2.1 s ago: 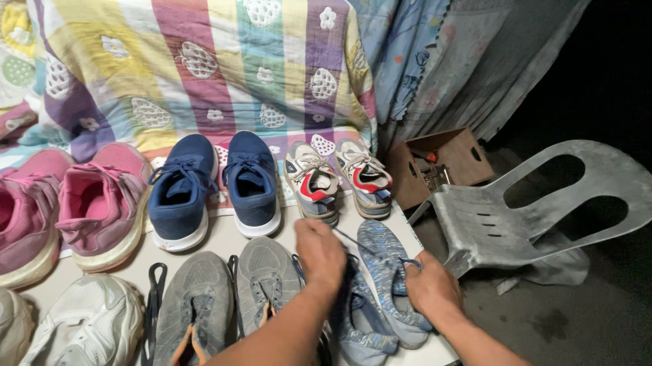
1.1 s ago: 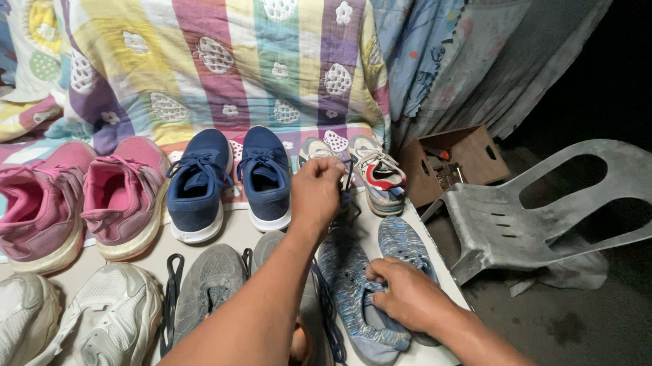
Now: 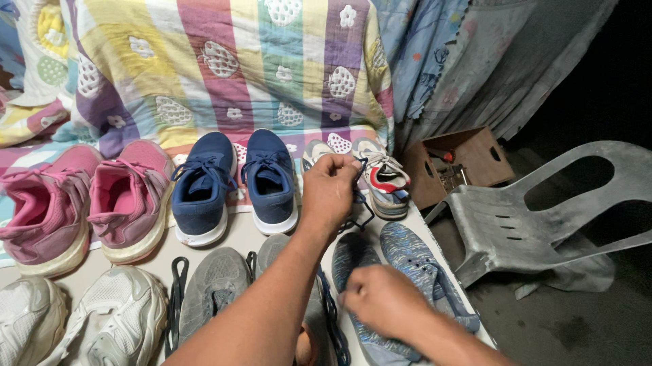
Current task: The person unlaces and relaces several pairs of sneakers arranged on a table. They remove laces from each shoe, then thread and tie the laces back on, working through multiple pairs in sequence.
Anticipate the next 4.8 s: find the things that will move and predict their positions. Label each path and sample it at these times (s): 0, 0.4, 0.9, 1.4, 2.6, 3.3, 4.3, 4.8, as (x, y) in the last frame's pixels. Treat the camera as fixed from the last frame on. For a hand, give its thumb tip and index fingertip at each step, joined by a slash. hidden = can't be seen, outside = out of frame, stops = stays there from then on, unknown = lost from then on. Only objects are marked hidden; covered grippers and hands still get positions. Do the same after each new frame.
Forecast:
navy shoelace: (360, 198) (363, 199) (372, 203) (372, 216) (395, 234) (364, 213) (387, 210) (400, 223)
left hand: (356, 164)/(354, 166) (359, 165)/(359, 167) (365, 174)/(367, 171) (321, 197)/(312, 184) (394, 247)/(398, 222) (339, 172)/(351, 184) (381, 184)/(393, 193) (368, 182)/(377, 191)
right hand: (344, 301)/(353, 298) (356, 324)/(358, 323) (387, 230)/(394, 208) (400, 231)/(395, 237) (395, 216)/(390, 222) (395, 231)/(392, 248) (402, 222)/(398, 203) (402, 235)/(389, 239)

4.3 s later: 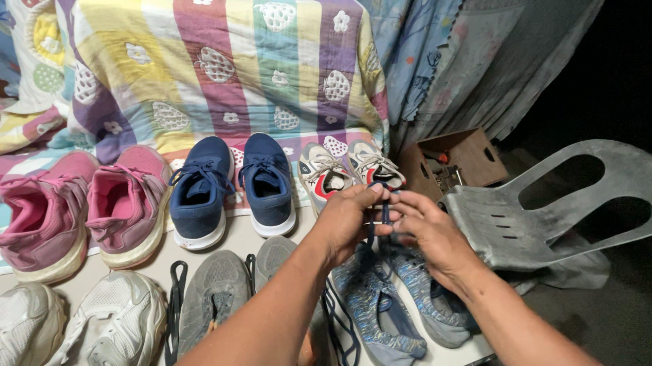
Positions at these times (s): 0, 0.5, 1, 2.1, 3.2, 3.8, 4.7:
navy shoelace: (383, 211) (397, 224) (387, 258) (399, 272) (391, 288) stops
blue speckled knit sneaker: (372, 303) (372, 303) (377, 303) (382, 300) (359, 296) stops
left hand: (377, 185)/(388, 195) (364, 184)/(373, 193) (375, 279)/(371, 264) (380, 309)/(370, 275) (364, 226)/(363, 227) (378, 175)/(379, 177) (374, 174)/(373, 171)
right hand: (398, 223)/(394, 204) (398, 236)/(386, 240) (392, 278)/(403, 262) (399, 257)/(398, 258) (397, 194)/(399, 195) (395, 166)/(395, 166) (390, 173)/(390, 172)

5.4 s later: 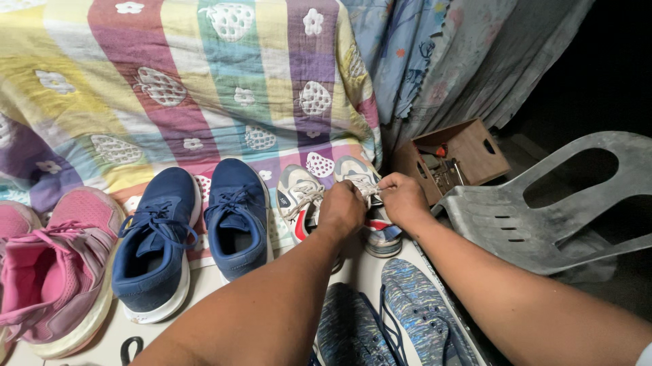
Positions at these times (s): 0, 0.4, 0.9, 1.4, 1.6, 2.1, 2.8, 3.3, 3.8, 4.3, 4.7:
white shoelace: (367, 189) (365, 185) (362, 185) (364, 187) (371, 178) (361, 185) (369, 182) (367, 185) (372, 176) (371, 184) (364, 182)
left hand: (358, 191)/(356, 196) (355, 194)/(353, 195) (347, 190)/(348, 193) (300, 186)/(295, 191) (267, 179)/(269, 183) (351, 196)/(351, 195) (357, 183)/(353, 182) (352, 179)/(351, 181) (378, 193)/(372, 178) (284, 160)/(288, 156) (351, 184)/(340, 175)
right hand: (384, 190)/(382, 187) (385, 183)/(381, 173) (376, 193)/(377, 188) (389, 192)/(390, 194) (397, 187)/(397, 189) (372, 192)/(371, 185) (384, 191)/(379, 187) (376, 183)/(375, 184) (383, 174)/(381, 177) (420, 175)/(409, 181) (388, 176)/(389, 168)

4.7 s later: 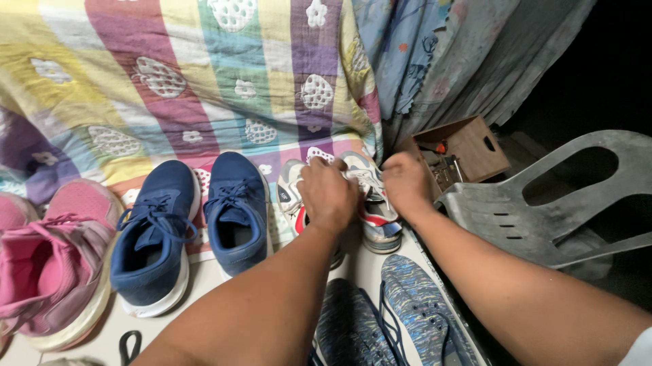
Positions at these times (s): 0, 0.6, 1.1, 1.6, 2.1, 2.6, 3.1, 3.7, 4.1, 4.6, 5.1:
white shoelace: (367, 179) (366, 183) (358, 176) (365, 177) (362, 169) (351, 173) (362, 185) (358, 178) (376, 174) (366, 180) (365, 181)
left hand: (353, 181)/(342, 172) (355, 197)/(342, 195) (355, 188)/(352, 172) (357, 183)/(351, 177) (370, 178)/(363, 172) (318, 149)/(331, 158) (361, 200)/(348, 191) (359, 195)/(348, 192) (358, 196)/(347, 195) (356, 197)/(347, 195) (358, 198)/(347, 190)
right hand: (390, 174)/(392, 165) (386, 188)/(386, 182) (360, 179)/(359, 174) (368, 179)/(371, 177) (367, 153)/(366, 150) (366, 184)/(364, 184) (367, 194)/(363, 181) (369, 189)/(367, 174) (395, 175)/(394, 167) (377, 178)/(380, 178) (374, 191)/(381, 182)

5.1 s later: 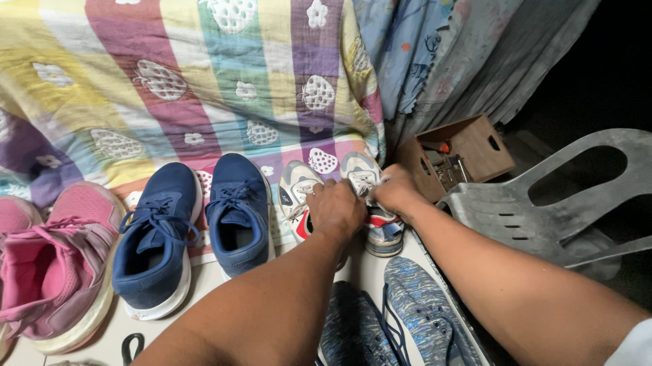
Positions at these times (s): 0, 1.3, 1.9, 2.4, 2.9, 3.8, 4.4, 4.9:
left hand: (359, 200)/(348, 192) (373, 191)/(366, 184) (369, 189)/(364, 183) (334, 161)/(343, 166) (365, 182)/(364, 179) (366, 203)/(354, 196) (360, 190)/(349, 192) (359, 190)/(347, 191)
right hand: (376, 192)/(383, 184) (380, 190)/(383, 184) (379, 186)/(381, 180) (383, 189)/(385, 184) (383, 189)/(381, 181) (374, 188)/(374, 190) (371, 185)/(370, 177) (380, 181)/(385, 153)

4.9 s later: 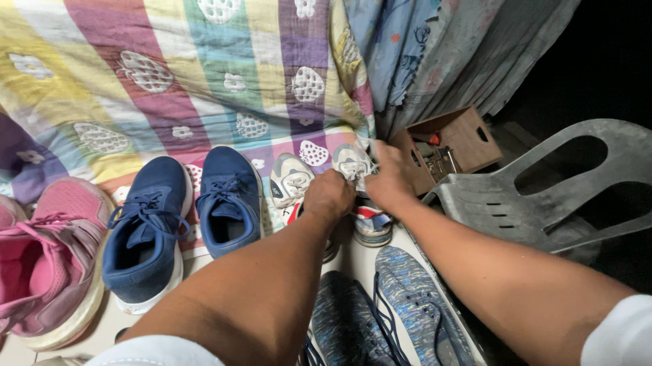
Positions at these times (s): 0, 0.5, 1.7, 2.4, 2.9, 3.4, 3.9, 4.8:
white shoelace: (362, 166) (371, 170) (358, 172) (365, 173) (329, 154) (356, 172) (352, 173) (371, 169)
left hand: (350, 183)/(339, 184) (345, 183)/(336, 188) (344, 171)/(331, 150) (358, 181)/(354, 174) (285, 120)/(322, 129) (358, 183)/(338, 170) (349, 184)/(338, 187) (345, 186)/(332, 190)
right hand: (371, 174)/(376, 146) (390, 166)/(386, 163) (368, 179)/(382, 150) (380, 177)/(387, 156) (375, 183)/(369, 166) (365, 166)/(371, 169) (364, 173)/(363, 170) (395, 163)/(393, 165)

